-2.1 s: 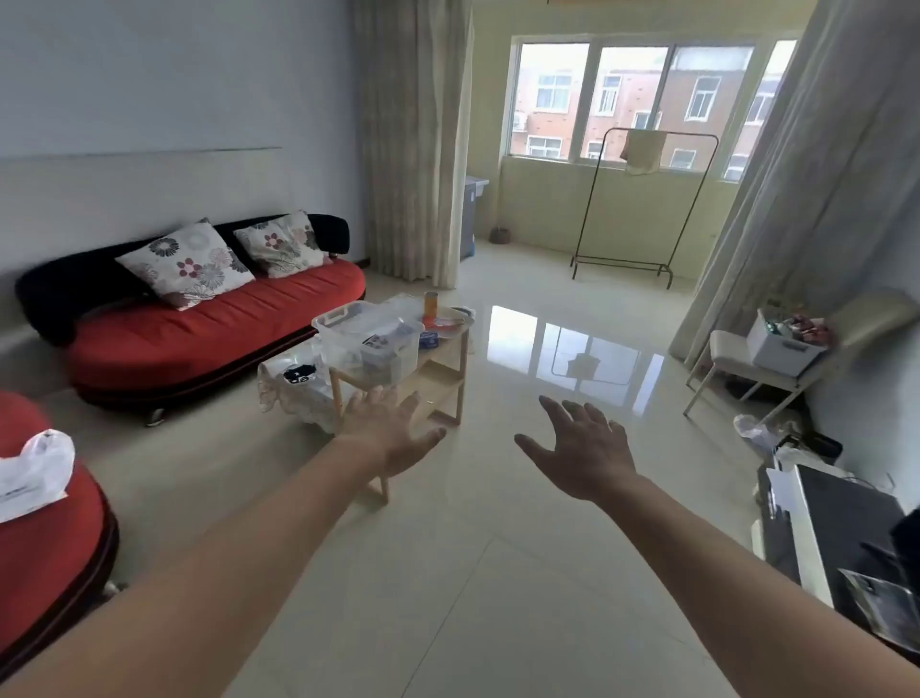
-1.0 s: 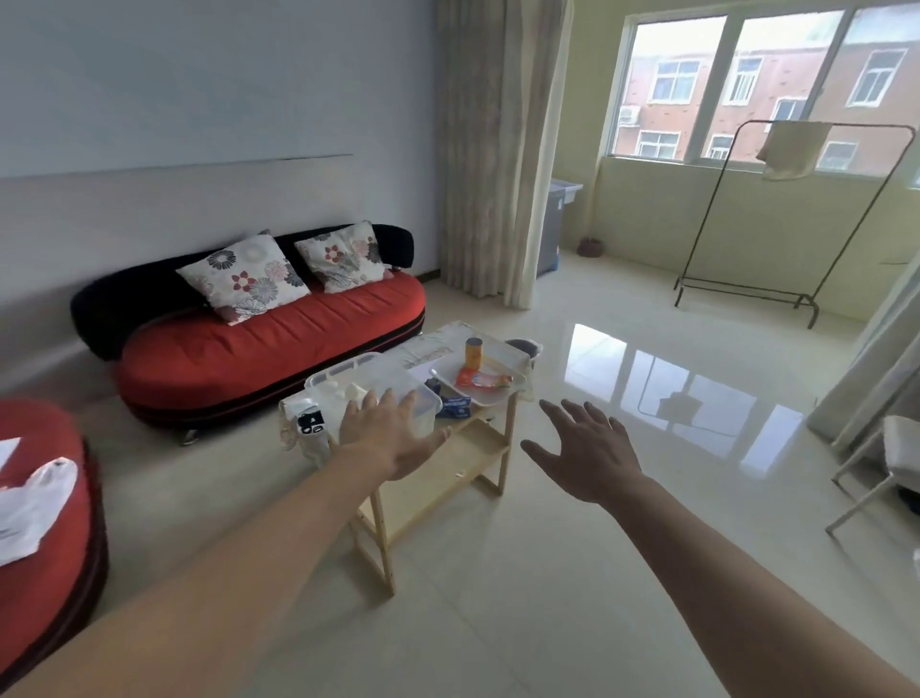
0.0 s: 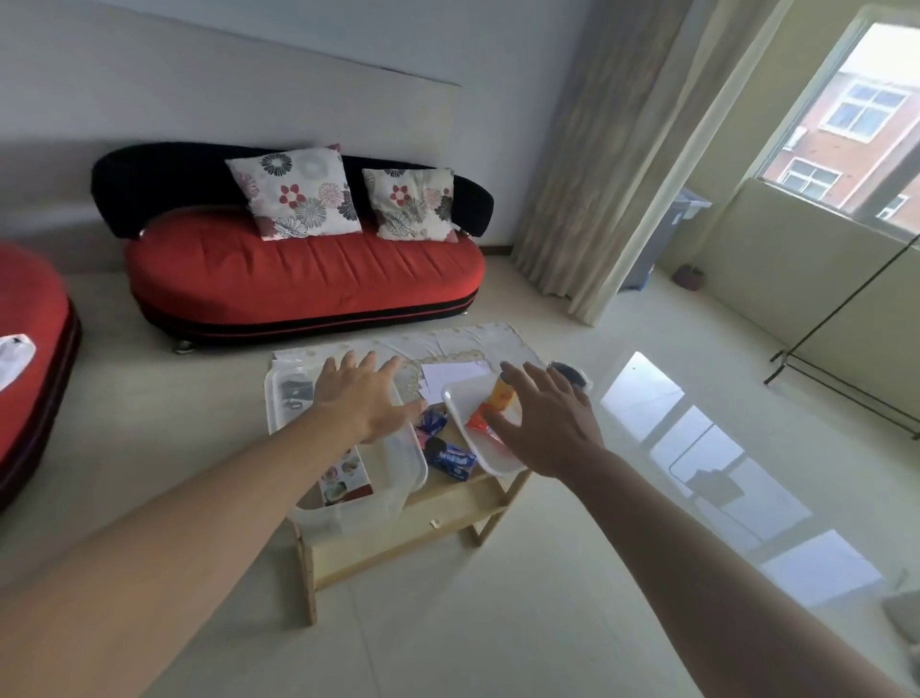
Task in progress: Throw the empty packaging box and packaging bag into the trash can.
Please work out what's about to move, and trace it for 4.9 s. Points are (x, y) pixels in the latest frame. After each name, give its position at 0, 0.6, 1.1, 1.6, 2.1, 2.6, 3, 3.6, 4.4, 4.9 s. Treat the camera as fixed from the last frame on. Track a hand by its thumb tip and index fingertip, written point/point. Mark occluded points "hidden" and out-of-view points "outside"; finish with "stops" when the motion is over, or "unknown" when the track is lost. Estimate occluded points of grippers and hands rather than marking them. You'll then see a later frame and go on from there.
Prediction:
red and white snack box: (342, 475) (342, 475) (342, 475) (342, 475) (342, 475) (335, 465) (331, 465) (332, 459) (338, 371) (435, 314)
small white snack wrapper: hidden hidden hidden (333, 425) (333, 425) (333, 425) (319, 441) (318, 424) (382, 323) (501, 296)
left hand: (426, 398)/(397, 351) (384, 369)/(346, 339) (397, 364)/(348, 349) (367, 400)/(321, 390) (353, 424)/(310, 434) (355, 460)/(301, 450) (351, 462)/(300, 449) (351, 455)/(298, 445) (360, 383)/(312, 350) (446, 334)/(419, 282)
right hand: (479, 404)/(503, 360) (423, 343)/(427, 305) (417, 353)/(399, 324) (379, 384)/(355, 354) (346, 412)/(313, 392) (339, 442)/(300, 433) (343, 439)/(308, 445) (337, 432)/(311, 428) (387, 347)/(367, 325) (501, 320)/(493, 295)

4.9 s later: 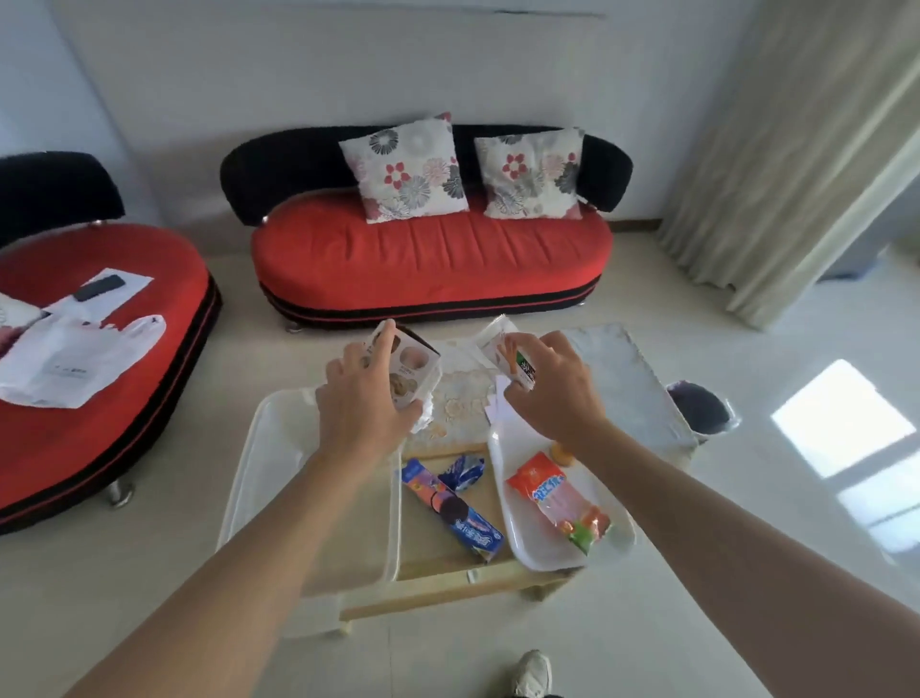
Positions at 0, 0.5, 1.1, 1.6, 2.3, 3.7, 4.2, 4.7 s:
red and white snack box: (407, 370) (624, 358) (808, 368) (869, 359) (827, 311) (690, 371) (673, 410) (681, 420)
small white snack wrapper: (507, 353) (787, 405) outside outside outside (747, 354) (718, 392) (697, 412)
left hand: (421, 401)/(384, 321) (657, 400)/(658, 305) (910, 411)/(908, 321) outside (918, 302)/(899, 251) (763, 332)/(732, 309) (730, 369)/(697, 353) (717, 368)/(689, 357)
right hand: (516, 383)/(512, 340) (799, 443)/(811, 395) outside outside outside (796, 329)/(785, 320) (754, 364)/(745, 357) (731, 375)/(732, 368)

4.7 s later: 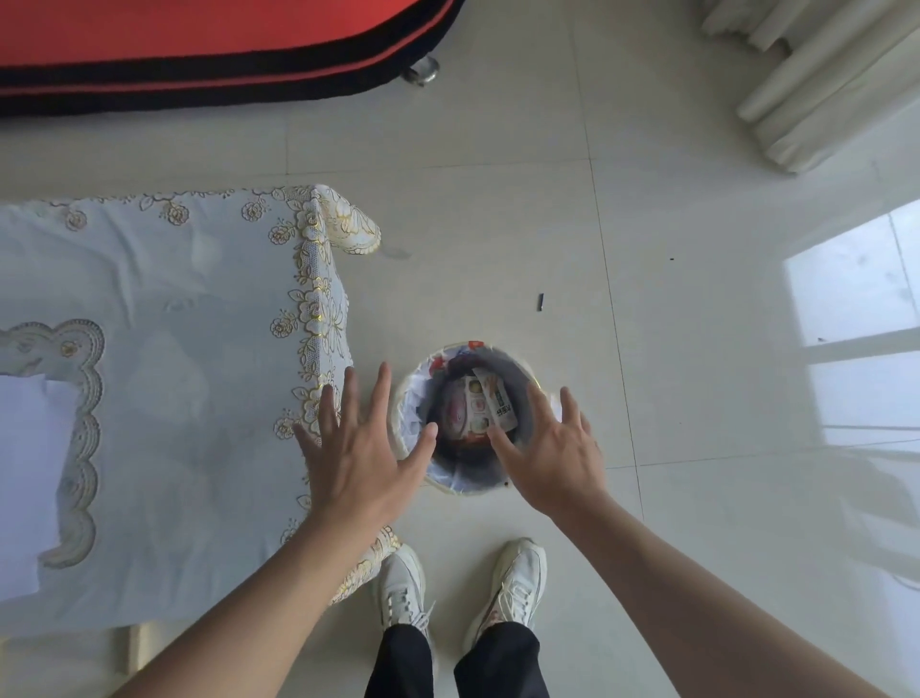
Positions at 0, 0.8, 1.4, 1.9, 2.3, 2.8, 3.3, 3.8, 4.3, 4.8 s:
left hand: (431, 421)/(381, 359) (392, 390)/(311, 187) unknown
right hand: (492, 425)/(533, 379) (596, 389)/(720, 190) unknown

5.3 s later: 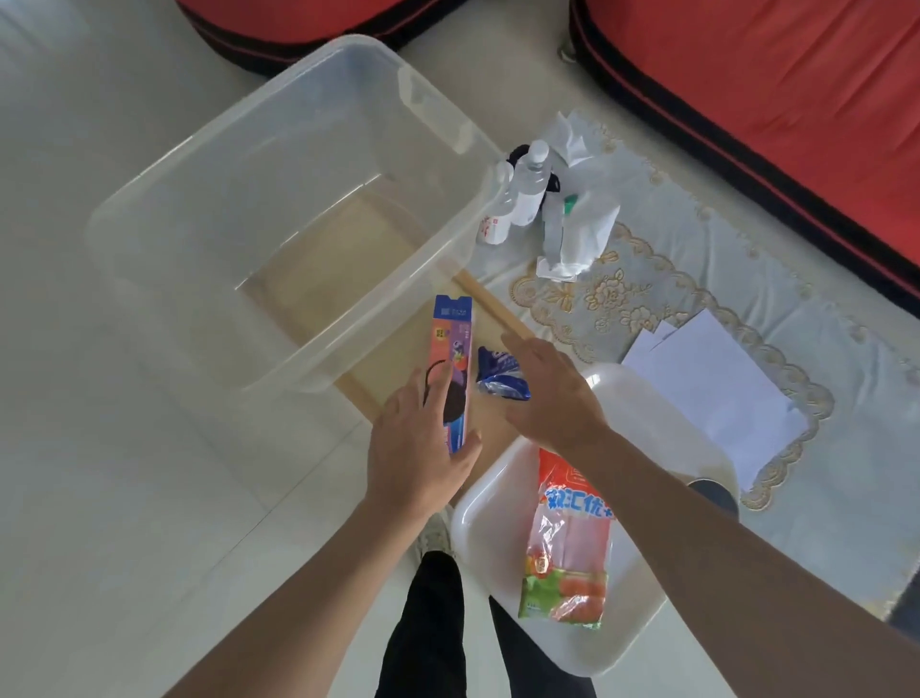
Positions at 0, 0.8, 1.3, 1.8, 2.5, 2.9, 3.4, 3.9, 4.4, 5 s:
blue and pink Oreo box: (450, 374) (435, 376) (490, 331) (806, 350) outside hidden outside outside outside outside
crumpled dark blue wrapper: (502, 374) (499, 373) (601, 321) outside hidden hidden outside outside outside outside
left hand: (476, 428)/(447, 368) (447, 441)/(430, 381) (487, 425)/(480, 338) (761, 495)/(864, 362) unknown
right hand: (510, 404)/(508, 339) (525, 395)/(509, 364) (623, 358)/(625, 304) outside unknown

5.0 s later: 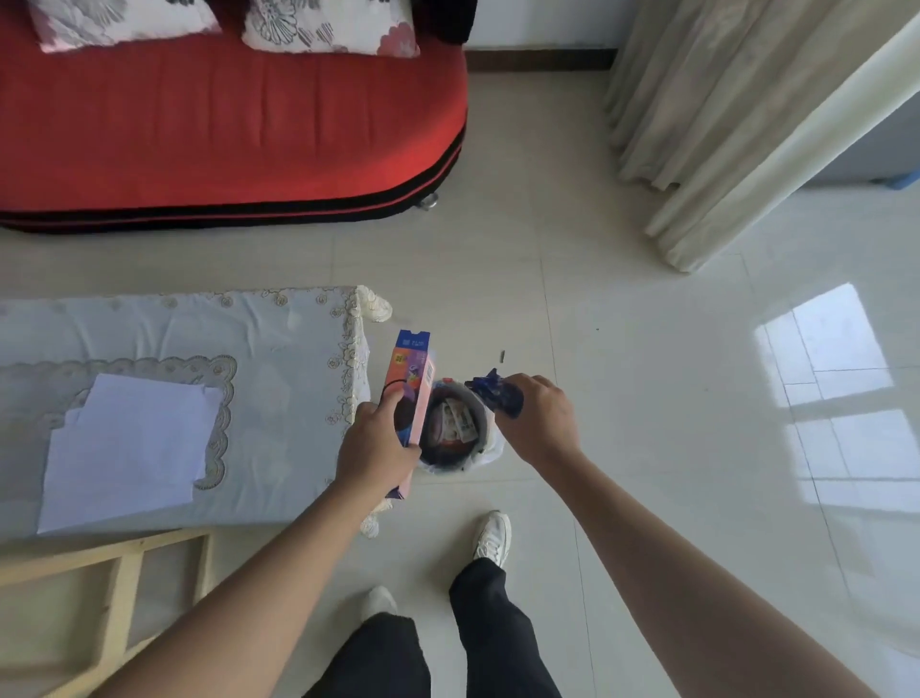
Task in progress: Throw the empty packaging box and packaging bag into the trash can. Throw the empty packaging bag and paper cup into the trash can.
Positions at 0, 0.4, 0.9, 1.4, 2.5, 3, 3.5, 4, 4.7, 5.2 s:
blue and pink Oreo box: (405, 400) (412, 436) (419, 433) (440, 442) stops
crumpled dark blue wrapper: (496, 393) (484, 409) (457, 424) (466, 421) stops
left hand: (415, 448)/(406, 394) (421, 454)/(414, 416) (438, 442)/(411, 411) (421, 431)/(395, 400) (287, 358)/(215, 256) outside unknown
right hand: (505, 411)/(502, 390) (487, 411)/(484, 393) (443, 425)/(460, 393) (445, 410)/(469, 381) (368, 305)/(410, 193) outside unknown

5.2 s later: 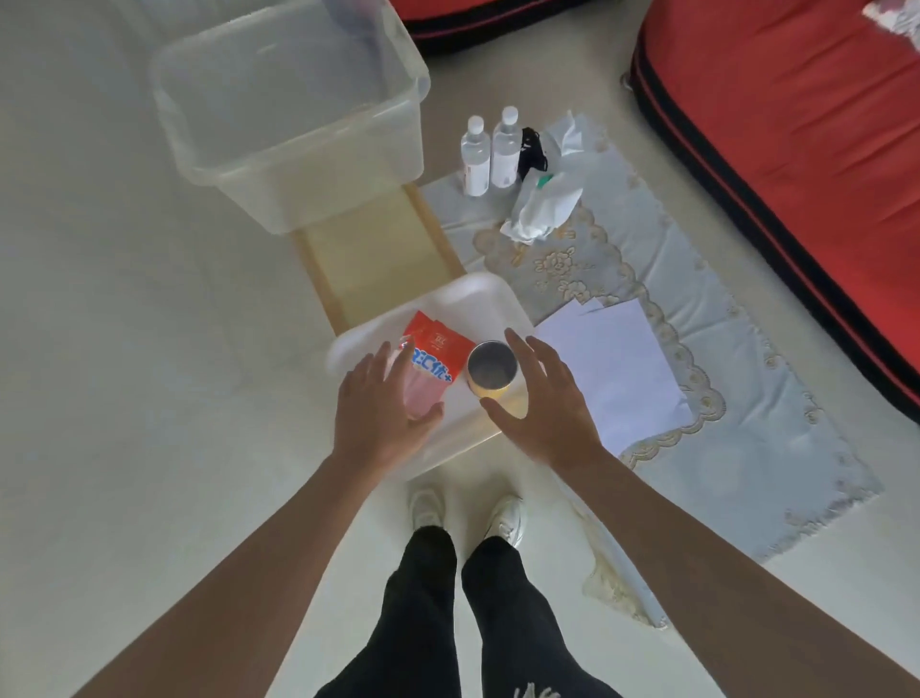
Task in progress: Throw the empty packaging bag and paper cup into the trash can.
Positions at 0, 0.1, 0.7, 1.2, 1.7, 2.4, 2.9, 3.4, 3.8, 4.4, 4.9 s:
red sausage packaging bag: (428, 366) (428, 366) (425, 363) (423, 347) (461, 284) (659, 459) outside outside outside outside outside
yellow paper cup: (492, 370) (492, 370) (489, 375) (502, 350) (609, 307) (898, 654) outside outside outside outside outside
left hand: (441, 402)/(407, 344) (439, 401)/(407, 350) (438, 407)/(408, 351) (429, 400)/(404, 337) (468, 368)/(436, 260) (604, 570)/(654, 408) outside outside outside outside outside
right hand: (485, 399)/(511, 330) (477, 399)/(502, 332) (471, 393)/(480, 340) (485, 371)/(498, 313) (588, 334)/(632, 251) outside outside unknown

